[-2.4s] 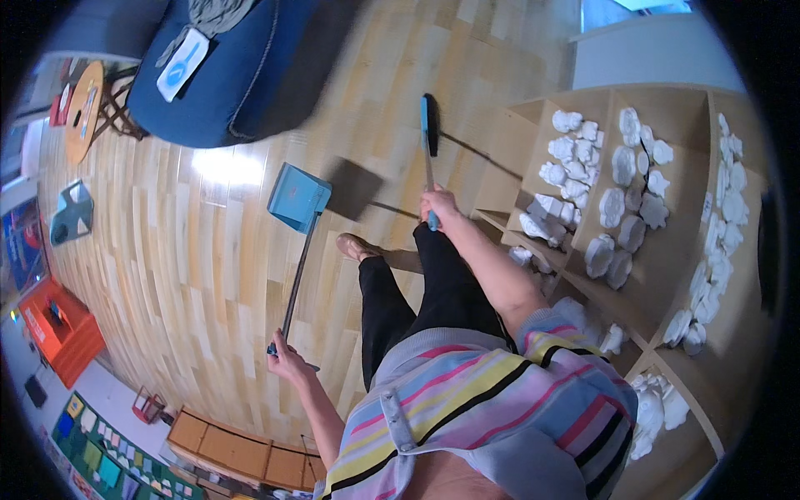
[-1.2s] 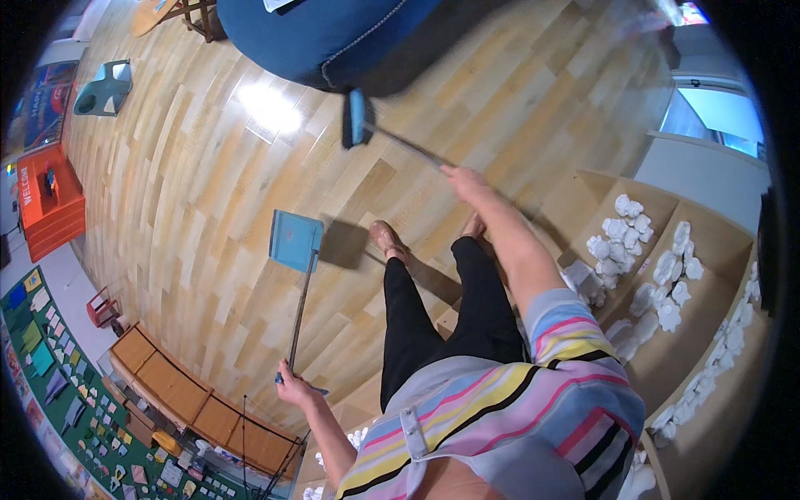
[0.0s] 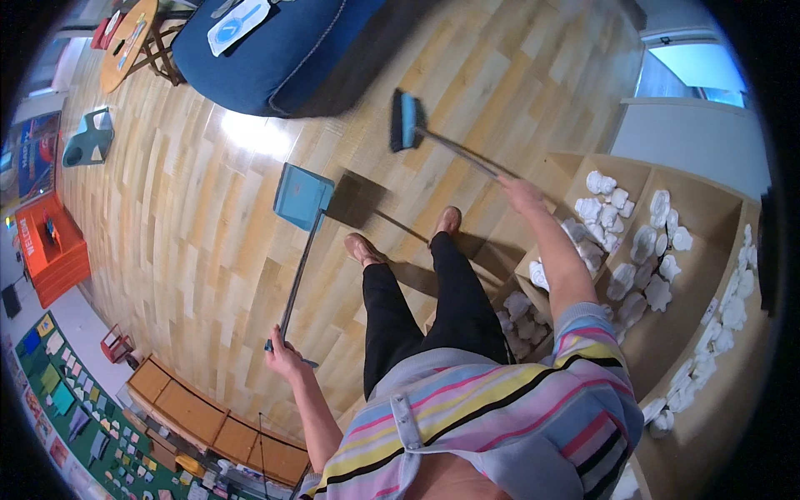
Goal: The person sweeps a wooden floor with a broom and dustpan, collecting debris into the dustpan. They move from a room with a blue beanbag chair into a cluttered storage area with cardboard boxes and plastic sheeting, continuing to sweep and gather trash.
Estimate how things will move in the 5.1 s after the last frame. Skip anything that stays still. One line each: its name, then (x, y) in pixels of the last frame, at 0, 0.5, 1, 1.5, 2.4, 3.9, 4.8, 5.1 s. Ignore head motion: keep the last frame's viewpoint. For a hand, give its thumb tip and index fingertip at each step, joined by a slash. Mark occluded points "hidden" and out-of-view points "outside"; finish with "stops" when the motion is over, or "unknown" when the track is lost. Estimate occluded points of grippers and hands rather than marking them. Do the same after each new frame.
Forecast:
blue broom with metal handle: (409, 122) (396, 151) (439, 149) (493, 73) (402, 18) (482, 101) (532, 27) (568, 64)
blue long-handled dustpan: (305, 199) (304, 220) (325, 195) (329, 185) (342, 138) (408, 63) (452, 44) (481, 19)
left hand: (273, 329)/(279, 330) (276, 328)/(280, 333) (285, 320)/(290, 323) (291, 327)/(295, 325) (290, 232)/(294, 242) (346, 145)/(350, 153) (411, 103)/(413, 113) (438, 53)/(441, 63)
right hand: (508, 191)/(502, 178) (534, 232)/(516, 214) (552, 178)/(538, 169) (568, 145)/(560, 129) (484, 83)/(481, 76) (579, 133)/(571, 129) (622, 88)/(610, 80) (638, 95)/(627, 92)

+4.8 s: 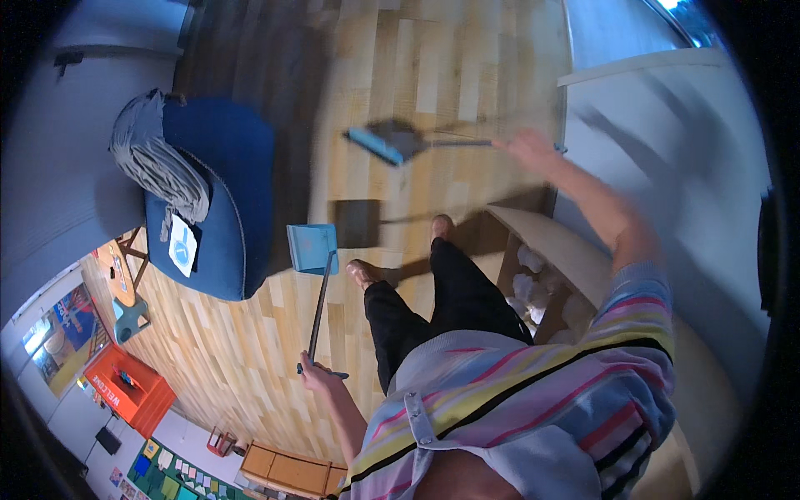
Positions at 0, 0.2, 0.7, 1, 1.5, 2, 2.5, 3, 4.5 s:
blue broom with metal handle: (380, 146) (435, 167) (458, 43) (543, 107) (566, 110) (537, 59) (553, 64) (455, 26) (605, 11)
blue long-handled dustpan: (314, 249) (318, 214) (336, 130) (352, 105) (352, 89) (350, 108) (344, 98) (334, 93) outside
left hand: (301, 352)/(306, 354) (291, 329)/(297, 334) (267, 216)/(266, 223) (261, 188)/(260, 192) (257, 183)/(254, 190) (263, 195)/(261, 208) (264, 194)/(267, 207) (269, 198)/(272, 207) (380, 6)/(388, 13)
right hand: (514, 146)/(499, 139) (539, 142)/(527, 140) (523, 175)/(525, 156) (521, 218)/(529, 208) (530, 104)/(533, 104) (477, 99)/(476, 101) (517, 141)/(524, 136) (406, 60)/(411, 57) (569, 25)/(565, 26)

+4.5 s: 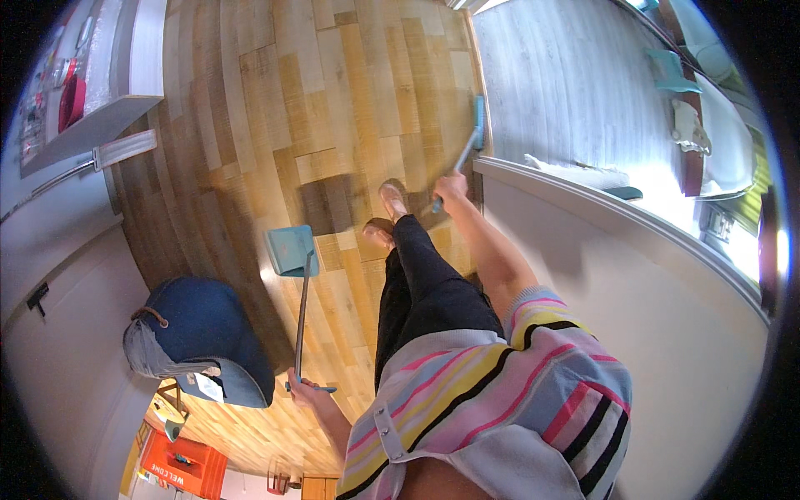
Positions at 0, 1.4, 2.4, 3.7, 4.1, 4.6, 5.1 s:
blue broom with metal handle: (478, 125) (303, 49) (266, 144) (286, 207) (272, 95) (247, 269) (240, 289)
blue long-handled dustpan: (294, 251) (296, 232) (313, 339) (335, 354) (306, 334) (295, 326) (286, 336)
left hand: (289, 372)/(297, 380) (327, 334)/(339, 338) (389, 390)/(396, 387) (417, 399)/(420, 394) (393, 398)/(400, 395) (374, 390)/(377, 388) (358, 392)/(362, 390)
right hand: (428, 178)/(425, 180) (357, 116)/(352, 99) (381, 169)/(373, 157) (368, 112)/(352, 117) (389, 44)/(373, 41) (338, 194)/(328, 193) (283, 214)/(277, 216)

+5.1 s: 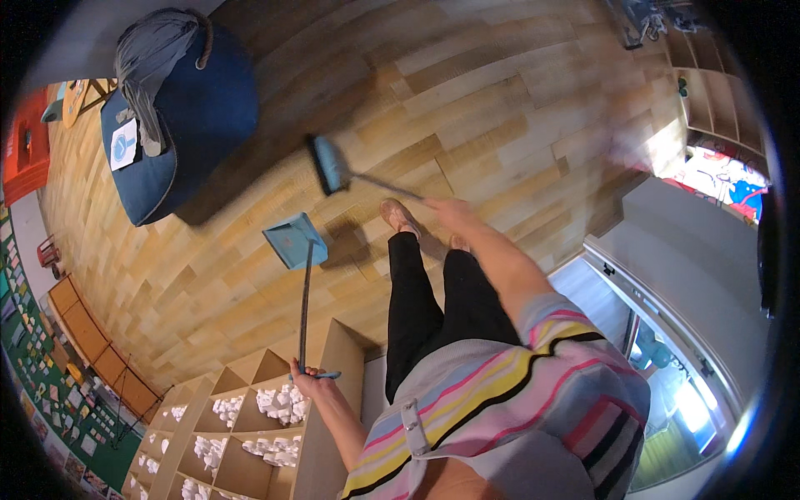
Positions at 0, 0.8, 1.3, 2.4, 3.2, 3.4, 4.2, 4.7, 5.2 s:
blue broom with metal handle: (330, 166) (288, 119) (413, 64) (274, 17) outside outside (220, 3) (227, 3) (212, 15)
blue long-handled dustpan: (296, 242) (316, 220) (321, 197) (312, 120) (311, 99) stops
left hand: (286, 356)/(293, 359) (297, 320)/(305, 322) (294, 277)/(303, 288) (263, 143)/(265, 150) (262, 79)/(234, 103) (171, 35)/(139, 45) (148, 44)/(131, 40) (138, 57)/(115, 76) (114, 90)/(98, 103)
right hand: (443, 212)/(435, 202) (415, 153)/(404, 143) (530, 163)/(525, 147) (383, 32)/(379, 29) outside outside outside outside outside

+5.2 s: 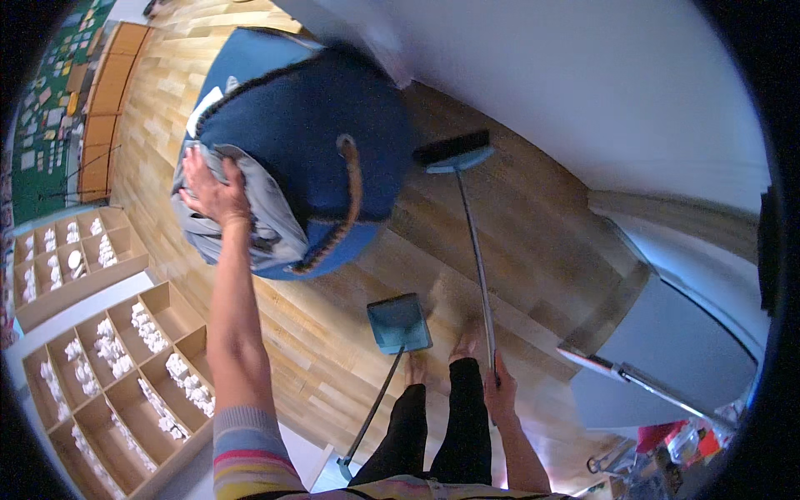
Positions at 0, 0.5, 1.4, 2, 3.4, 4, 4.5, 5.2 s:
blue broom with metal handle: (455, 155) (404, 126) (547, 314) (398, 262) (648, 301) (625, 332) (603, 338) (526, 387)
blue long-handled dustpan: (399, 325) (399, 325) (399, 325) (399, 325) (486, 272) (495, 265) (477, 261) (467, 271)
blue beanbag chair: (300, 152) (278, 143) stops
left hand: (229, 158)/(195, 148) (207, 130)/(173, 125) (246, 253)/(208, 221) (369, 459)/(349, 434) (437, 376)/(431, 362) (471, 354)/(465, 340) (409, 363)/(408, 343) (395, 363)/(396, 345)
right hand: (492, 371)/(499, 351) (500, 276)/(495, 256) (514, 462)/(526, 448) (489, 397)/(490, 379) (575, 391)/(587, 381) (527, 380)/(532, 376) (462, 422)/(481, 415) (414, 451)/(428, 445)

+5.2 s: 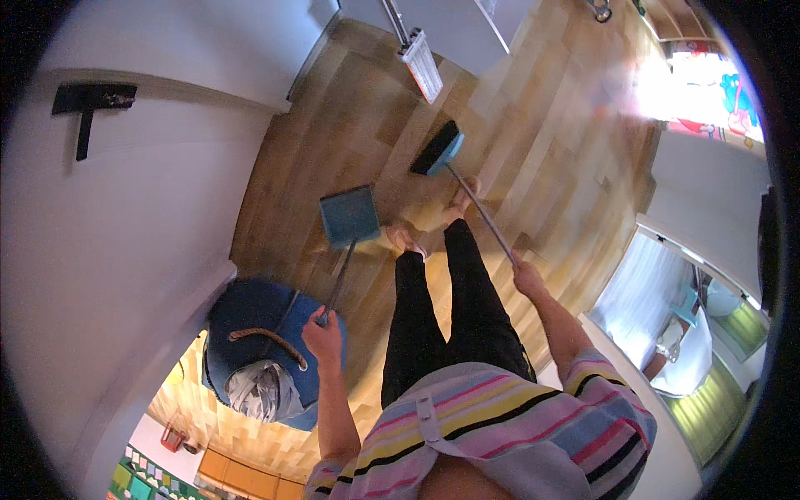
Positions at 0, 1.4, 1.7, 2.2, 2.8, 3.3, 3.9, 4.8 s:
blue broom with metal handle: (441, 151) (547, 123) (523, 119) (503, 113) (396, 26) (420, 40) (546, 116) (556, 137)
blue long-handled dustpan: (350, 216) (441, 179) stops
flat mop with steel handle: (400, 27) (400, 27) (400, 27) outside outside outside outside outside
left hand: (332, 314)/(322, 311) (465, 236)/(451, 221) (470, 214)/(439, 194) outside outside outside outside (412, 96)/(401, 80)
right hand: (511, 266)/(508, 249) (596, 247)/(596, 231) (575, 263)/(575, 246) (568, 268)/(571, 246) (500, 143)/(489, 121) (490, 150)/(485, 136) (583, 245)/(585, 230) (589, 262)/(591, 243)

